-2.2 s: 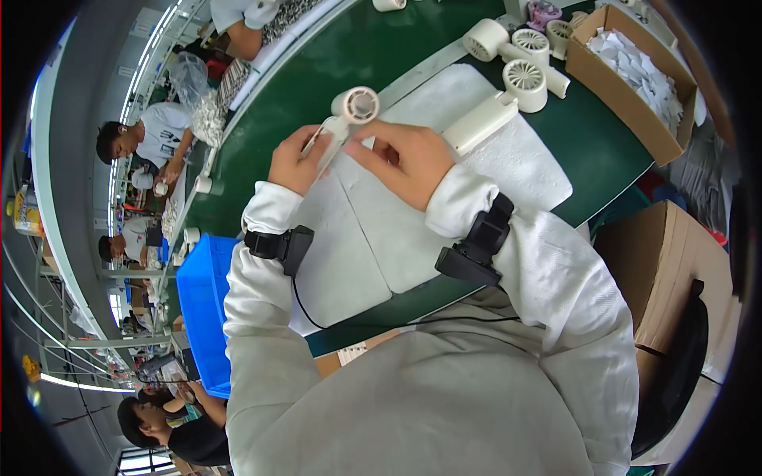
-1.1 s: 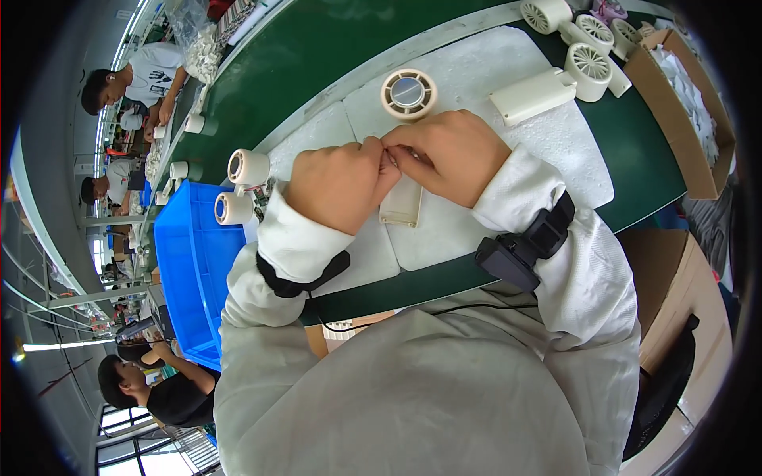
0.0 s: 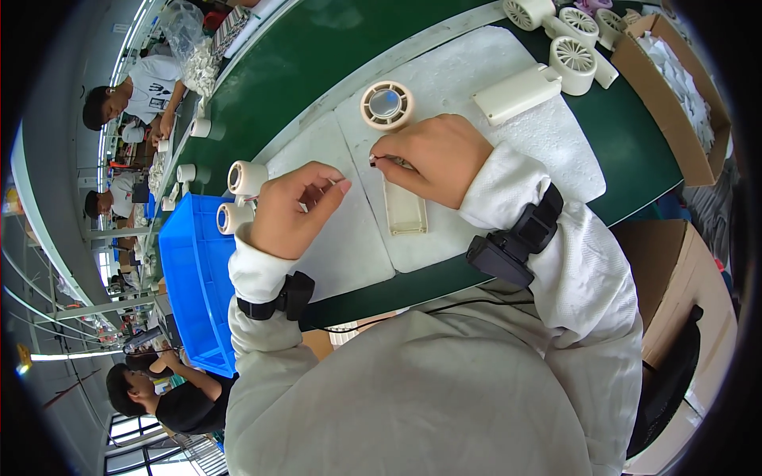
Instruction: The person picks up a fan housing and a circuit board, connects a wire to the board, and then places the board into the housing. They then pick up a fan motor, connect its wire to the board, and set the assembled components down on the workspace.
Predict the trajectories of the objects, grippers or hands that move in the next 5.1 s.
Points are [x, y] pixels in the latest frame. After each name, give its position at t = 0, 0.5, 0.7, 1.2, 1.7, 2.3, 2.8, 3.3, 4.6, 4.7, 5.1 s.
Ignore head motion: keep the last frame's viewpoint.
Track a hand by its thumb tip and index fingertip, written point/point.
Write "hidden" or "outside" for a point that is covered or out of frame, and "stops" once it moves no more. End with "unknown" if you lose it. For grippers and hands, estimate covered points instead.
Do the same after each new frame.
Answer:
small green circuit board: hidden hidden [264, 247] [300, 193] [349, 165] [338, 152] [355, 163] [357, 166] [364, 177] [365, 179] [364, 166]
left hand: [340, 191]/[336, 182] [272, 252]/[261, 245] [276, 251]/[265, 241] [287, 209]/[283, 188] [355, 177]/[361, 160] [337, 161]/[343, 139] [349, 174]/[340, 141] [351, 176]/[353, 149] [355, 189]/[360, 164] [355, 190]/[360, 166] [354, 179]/[359, 155]

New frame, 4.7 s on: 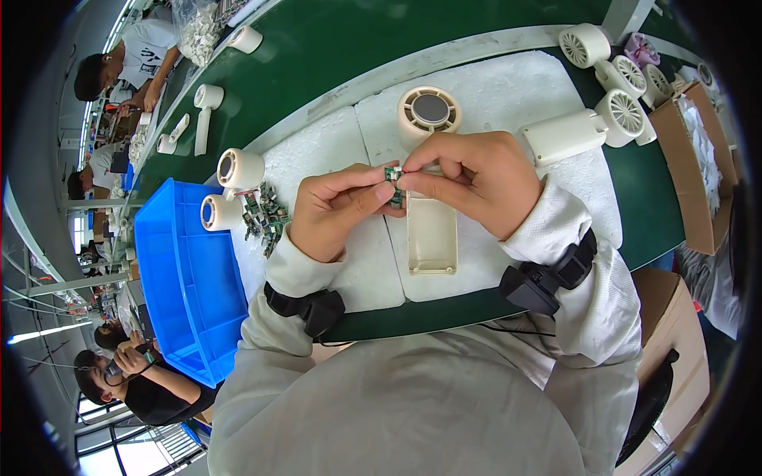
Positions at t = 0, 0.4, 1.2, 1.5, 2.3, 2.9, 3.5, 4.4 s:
cream handheld fan housing: [431, 178] [418, 175] [405, 177] [404, 181] [470, 161] [497, 157] outside outside
small green circuit board: [393, 184] [381, 175] [363, 180] [366, 177] [410, 157] [437, 152] outside outside
left hand: [380, 195]/[390, 168] [380, 182]/[389, 155] [385, 182]/[394, 151] [381, 188]/[392, 157] [369, 192]/[375, 162] [376, 175]/[384, 141] [365, 91]/[385, 86] [546, 115]/[524, 112]
right hand: [410, 181]/[416, 170] [412, 174]/[415, 160] [433, 170]/[425, 160] [433, 180]/[429, 170] [395, 188]/[405, 181] [395, 157]/[404, 143] [419, 123]/[420, 127] [449, 133]/[465, 154]

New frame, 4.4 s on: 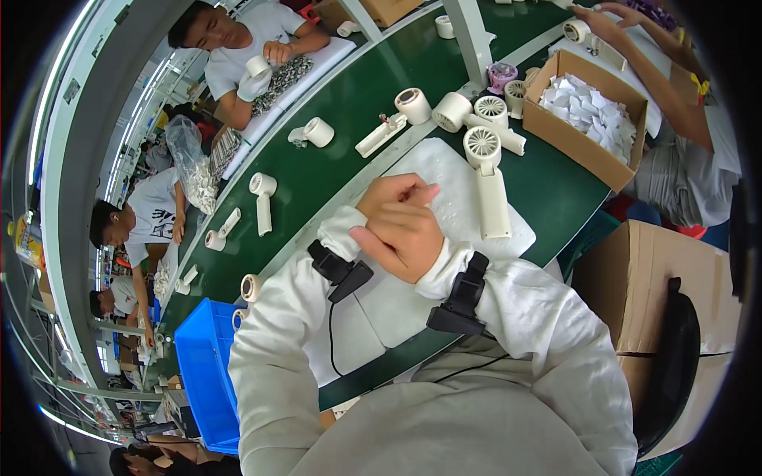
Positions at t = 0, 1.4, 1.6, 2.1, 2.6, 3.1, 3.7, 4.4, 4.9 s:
cream handheld fan housing: [263, 199] [263, 199] [263, 199] [287, 166] [333, 236] [350, 268] [365, 264] [357, 266] [342, 263]
cream fan housing with front grille: [489, 178] [472, 186] [459, 197] [493, 180] [499, 184] stops
small green circuit board: hidden hidden hidden hidden hidden hidden hidden [291, 325] [362, 269]
left hand: [431, 189]/[424, 194] [446, 191]/[439, 193] [456, 209]/[443, 206] [306, 176]/[282, 176] [324, 237]/[355, 241] [360, 282]/[349, 281] [329, 301]/[322, 296] [296, 323]/[289, 309] [364, 278]/[363, 261]
right hand: [360, 232]/[378, 240] [379, 276]/[399, 283] [389, 257]/[408, 267] [450, 230]/[449, 214] [373, 248]/[363, 231] [367, 275]/[360, 269] [374, 277]/[372, 273] [378, 269]/[374, 259] [381, 270]/[376, 259]

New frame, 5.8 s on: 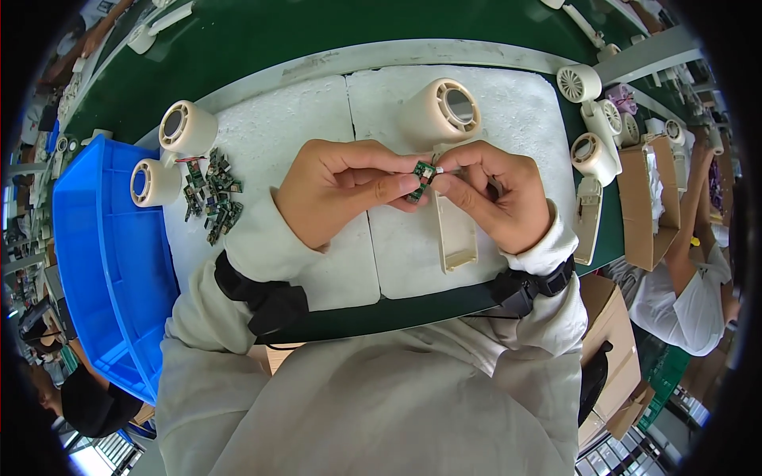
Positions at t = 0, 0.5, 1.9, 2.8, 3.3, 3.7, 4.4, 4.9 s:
cream handheld fan housing: [450, 170] [449, 167] [447, 164] [452, 190] [430, 167] [562, 203] [650, 87] [650, 87]
cream handheld fan housing: hidden [120, 104] [120, 104] [120, 104] [120, 104] [120, 104] [120, 104] [197, 52]
small green circuit board: [421, 178] [422, 170] [426, 170] [423, 202] [386, 169] [361, 134] hidden hidden
left hand: [401, 185]/[425, 160] [407, 181]/[424, 159] [401, 186]/[421, 162] [403, 206]/[427, 192] [414, 204]/[427, 147] [385, 165]/[393, 111] [200, 9]/[189, 2] [182, 68]/[181, 50]
right hand: [443, 185]/[442, 172] [446, 181]/[442, 167] [440, 187]/[446, 174] [436, 215]/[445, 196] [429, 175]/[428, 159] [464, 135]/[452, 119] [435, 143]/[426, 137] [419, 154]/[417, 152]

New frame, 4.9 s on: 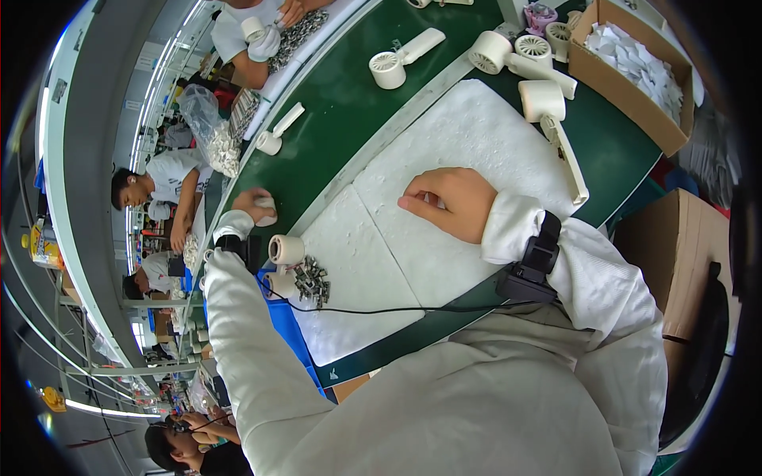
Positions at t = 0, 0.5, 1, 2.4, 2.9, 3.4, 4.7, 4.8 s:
cream handheld fan housing: [264, 209] [354, 165] [428, 133] [421, 204] [431, 223] [420, 218] [417, 218] [414, 217]
left hand: [273, 211]/[266, 200] [345, 169]/[348, 142] [360, 165]/[347, 134] [399, 219]/[385, 218] [402, 238]/[393, 236] [357, 280]/[348, 273] [383, 248]/[373, 230] [385, 248]/[377, 232]
right hand: [405, 205]/[414, 202] [409, 188]/[412, 177] [411, 173]/[416, 152] [412, 215]/[402, 201] [414, 223]/[408, 214] [424, 213]/[423, 205] stops

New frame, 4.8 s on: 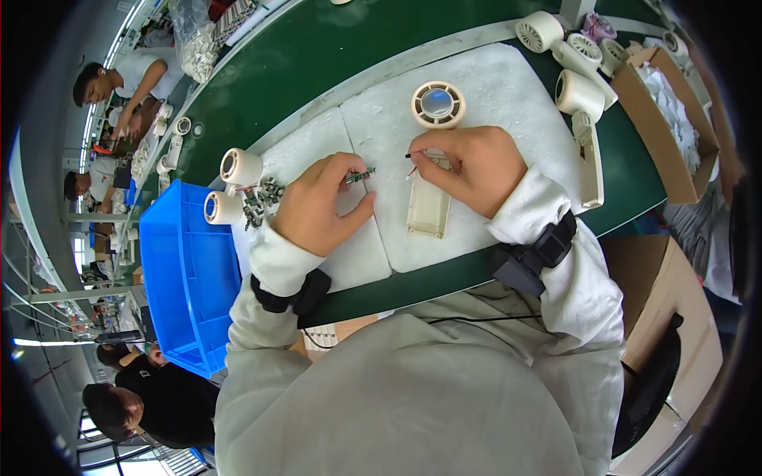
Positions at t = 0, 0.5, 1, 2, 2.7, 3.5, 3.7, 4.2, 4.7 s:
cream handheld fan housing: [433, 157] [444, 171] [456, 170] [455, 173] [452, 178] [443, 173] [442, 173] [446, 175] [438, 166]
small green circuit board: [358, 176] [403, 158] [417, 162] [424, 170] [424, 185] [421, 169] [420, 172] [419, 172] [418, 159]
left hand: [362, 189]/[358, 167] [398, 166]/[405, 150] [405, 173]/[417, 155] [407, 183]/[419, 158] [406, 192]/[423, 174] [406, 180]/[420, 163] [407, 178]/[420, 162] [407, 178]/[422, 161] [403, 173]/[416, 148]
right hand: [425, 162]/[422, 152] [438, 179]/[426, 163] [453, 177]/[441, 163] [449, 177]/[445, 164] [439, 192]/[441, 172] [442, 203]/[420, 183] [443, 204]/[418, 188] [444, 194]/[436, 183] [441, 173]/[436, 159]

